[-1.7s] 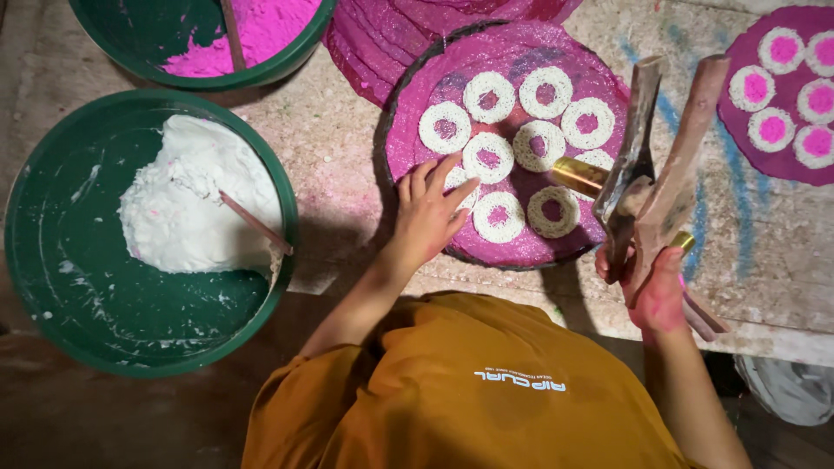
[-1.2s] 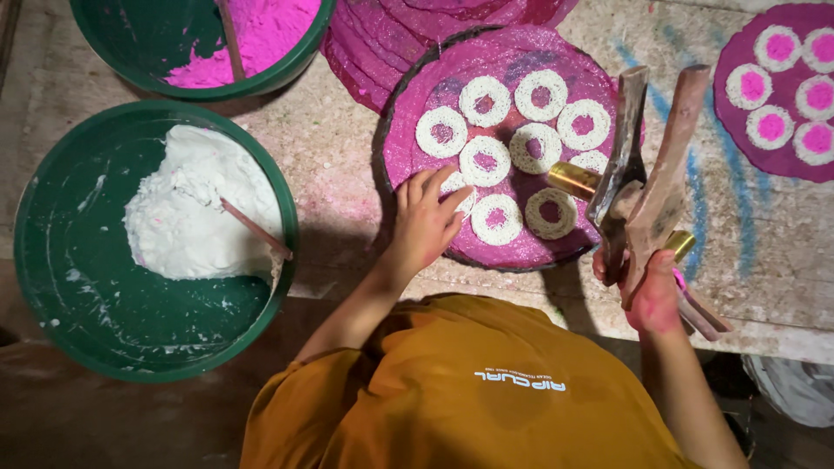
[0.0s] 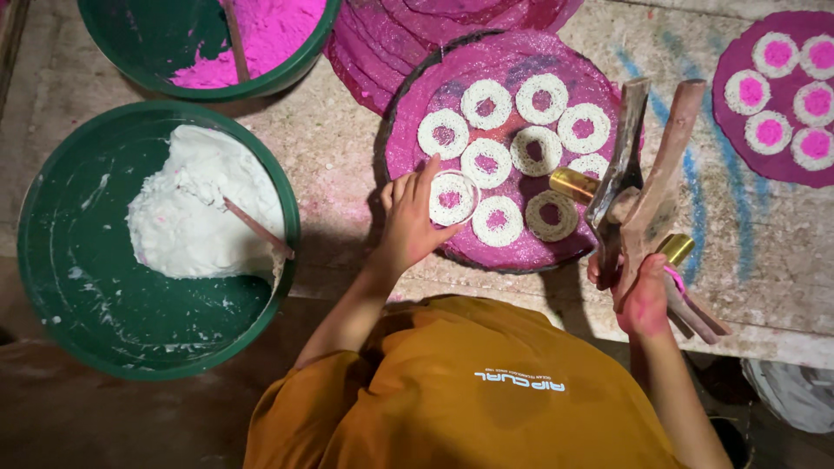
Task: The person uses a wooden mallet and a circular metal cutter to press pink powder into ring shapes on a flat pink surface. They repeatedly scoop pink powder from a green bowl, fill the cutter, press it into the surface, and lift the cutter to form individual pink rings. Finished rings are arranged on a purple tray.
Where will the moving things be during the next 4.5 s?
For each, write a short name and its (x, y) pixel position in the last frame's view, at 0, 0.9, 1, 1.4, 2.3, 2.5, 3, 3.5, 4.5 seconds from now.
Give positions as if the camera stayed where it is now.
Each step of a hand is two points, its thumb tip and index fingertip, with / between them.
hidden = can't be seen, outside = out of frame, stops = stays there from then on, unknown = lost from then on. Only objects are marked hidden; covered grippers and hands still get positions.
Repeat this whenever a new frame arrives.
dark wooden dough press with brass nozzle: (625, 208) outside outside outside stops
pink-stained wooden dough press with brass nozzle: (672, 274) (672, 274) (672, 274) (639, 307) (566, 382) outside outside outside outside
thin metal ring cutter: (452, 198) (371, 247) (368, 250) (359, 245) (366, 235) stops
wooden spatula stick coated in pink dough: (236, 42) (236, 42) (236, 42) (236, 42) (236, 42) (236, 42) (236, 42) (236, 42) outside
left hand: (460, 228)/(433, 157) (378, 268)/(335, 219) (377, 266)/(334, 217) (376, 261)/(349, 215) (479, 315)/(486, 258) (416, 353)/(445, 325) (209, 441)/(245, 394) outside/(26, 266) (71, 141)/(79, 128)
right hand: (668, 258)/(604, 245) outside outside (627, 104)/(661, 63) (579, 365)/(596, 323) (467, 419)/(462, 340) outside/(272, 448) (47, 47)/(10, 68) outside

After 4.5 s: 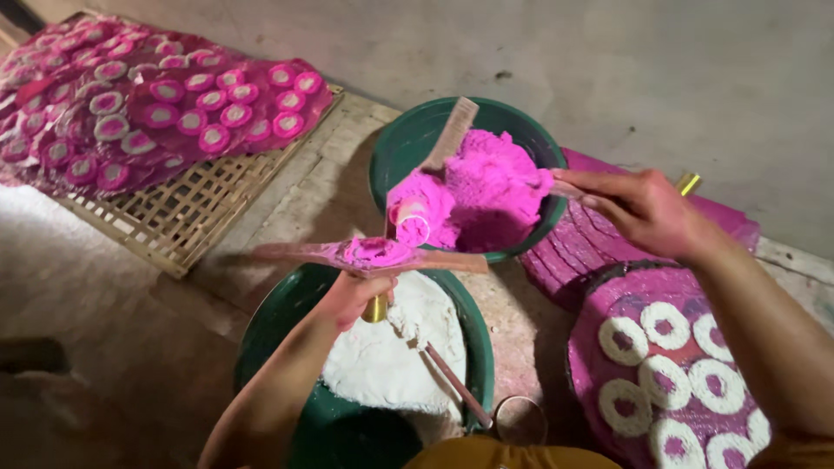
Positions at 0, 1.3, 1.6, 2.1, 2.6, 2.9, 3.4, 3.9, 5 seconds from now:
pink-stained wooden dough press with brass nozzle: (384, 248) (451, 202) (403, 222) (424, 247) (420, 233) (440, 237) (453, 262) (319, 233) outside
wooden spatula stick coated in pink dough: (558, 182) (505, 223) (529, 264) (502, 275) (478, 303) (498, 267) (493, 282) (495, 177) (591, 260)
left hand: (392, 282)/(397, 273) (467, 230)/(468, 228) (403, 216)/(374, 170) (423, 240)/(420, 220) (419, 224)/(380, 190) (434, 239)/(412, 199) (444, 262)/(414, 216) (341, 262)/(344, 252) outside
right hand: (581, 201)/(558, 171) (514, 245)/(511, 216) (544, 285)/(526, 257) (554, 312)/(519, 279) (502, 334)/(491, 300) (514, 295)/(502, 264) (513, 298)/(496, 279) (507, 187)/(500, 162) outside

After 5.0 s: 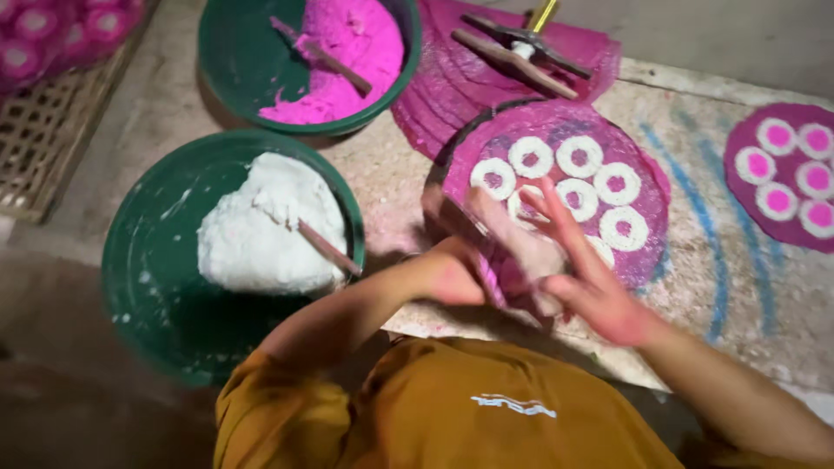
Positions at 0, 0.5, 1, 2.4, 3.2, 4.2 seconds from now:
pink-stained wooden dough press with brass nozzle: (508, 258) (616, 249) (570, 199) (553, 135) (605, 169) (606, 117)
left hand: (516, 288)/(537, 276) (518, 122)/(601, 138) (469, 129)/(496, 139) (470, 66)/(497, 81) (523, 98)/(543, 112) (528, 44)/(554, 61)
right hand: (558, 295)/(533, 267) (681, 267)/(619, 304) (614, 212)/(607, 254) (592, 149)/(586, 185) (640, 181)/(630, 212) (640, 128)/(630, 146)

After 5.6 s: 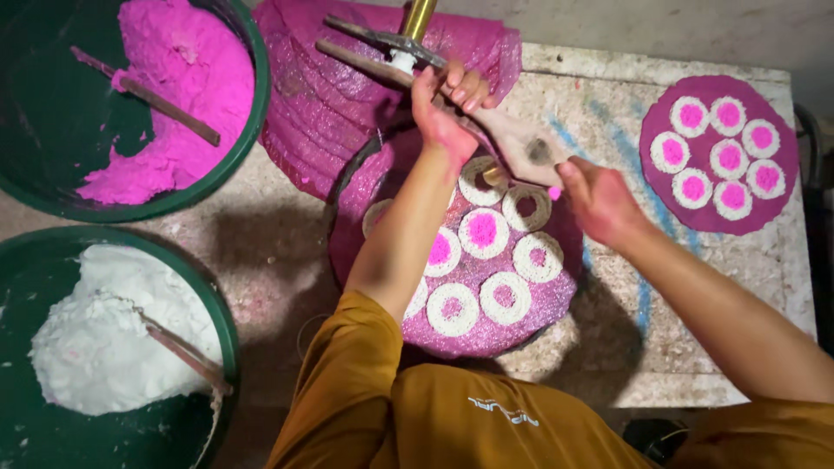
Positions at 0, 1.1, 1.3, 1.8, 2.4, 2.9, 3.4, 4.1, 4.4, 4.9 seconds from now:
pink-stained wooden dough press with brass nozzle: (524, 150) (571, 114) (467, 160) outside outside outside outside outside outside outside
wooden spatula stick coated in pink dough: (156, 100) (156, 100) (156, 100) (156, 100) (156, 100) (121, 65) (168, 10) (158, 48) (151, 108) (190, 163)
left hand: (429, 64)/(448, 87) (464, 208)/(472, 162) (393, 229)/(353, 158) outside outside outside outside outside outside outside
right hand: (565, 166)/(566, 179) (593, 163)/(580, 178) (515, 221)/(500, 206) outside outside outside (47, 14)/(79, 17) (98, 73)/(110, 77) (84, 122)/(86, 117) outside

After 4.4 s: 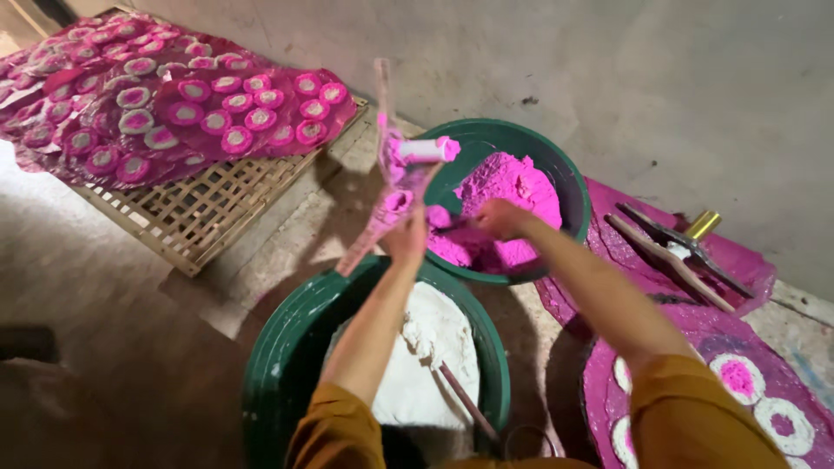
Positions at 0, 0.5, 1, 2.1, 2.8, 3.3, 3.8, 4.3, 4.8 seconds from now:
pink-stained wooden dough press with brass nozzle: (397, 193) (473, 313) (443, 400) (362, 396) (444, 450) (430, 443) (367, 409) (405, 376) (348, 326)
wooden spatula stick coated in pink dough: (463, 224) (587, 300) (596, 390) (530, 421) (574, 419) (610, 407) (574, 369) (498, 360) (511, 321)
left hand: (420, 199)/(400, 183) (484, 335)/(479, 289) (461, 439)/(452, 401) (389, 431)/(386, 399) outside/(443, 410) (448, 461)/(444, 422) (412, 415)/(400, 386) (420, 383)/(400, 336) (369, 348)/(342, 300)
right hand: (480, 230)/(476, 226) (640, 365)/(599, 342) outside outside outside outside outside (536, 467)/(516, 428) (552, 420)/(528, 383)

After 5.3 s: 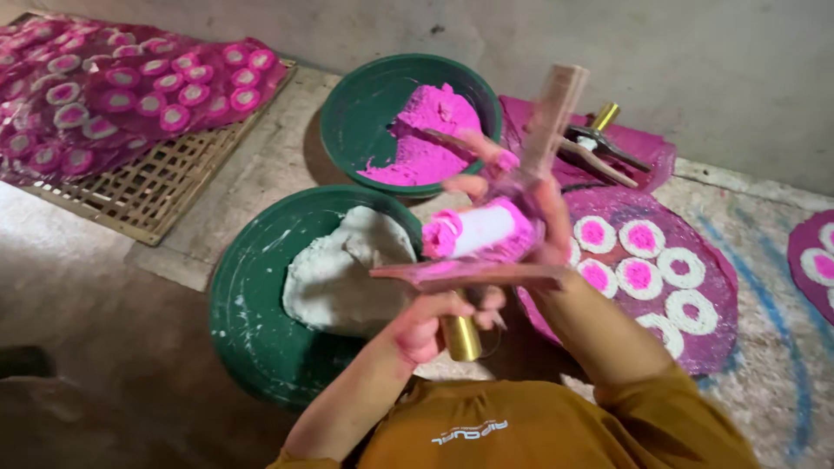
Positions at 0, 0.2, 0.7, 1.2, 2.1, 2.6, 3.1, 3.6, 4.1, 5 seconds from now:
pink-stained wooden dough press with brass nozzle: (476, 254) (567, 321) (714, 433) outside (696, 296) (652, 284) (704, 303) (707, 323) (765, 328) (822, 305)
left hand: (466, 312)/(483, 282) (547, 352)/(553, 309) (709, 410)/(724, 416) (580, 340)/(541, 303) (605, 216)/(646, 207) (571, 217)/(588, 221) (624, 239)/(640, 235) (629, 247)/(646, 254) (692, 248)/(706, 250) (749, 219)/(764, 228)
right hand: (545, 188)/(494, 128) (712, 309)/(724, 207) (766, 466)/(772, 395) outside/(788, 402) (747, 314)/(697, 352) (697, 308)/(684, 351) (763, 330)/(721, 368) (755, 351)/(745, 396) (829, 359)/(787, 394) outside

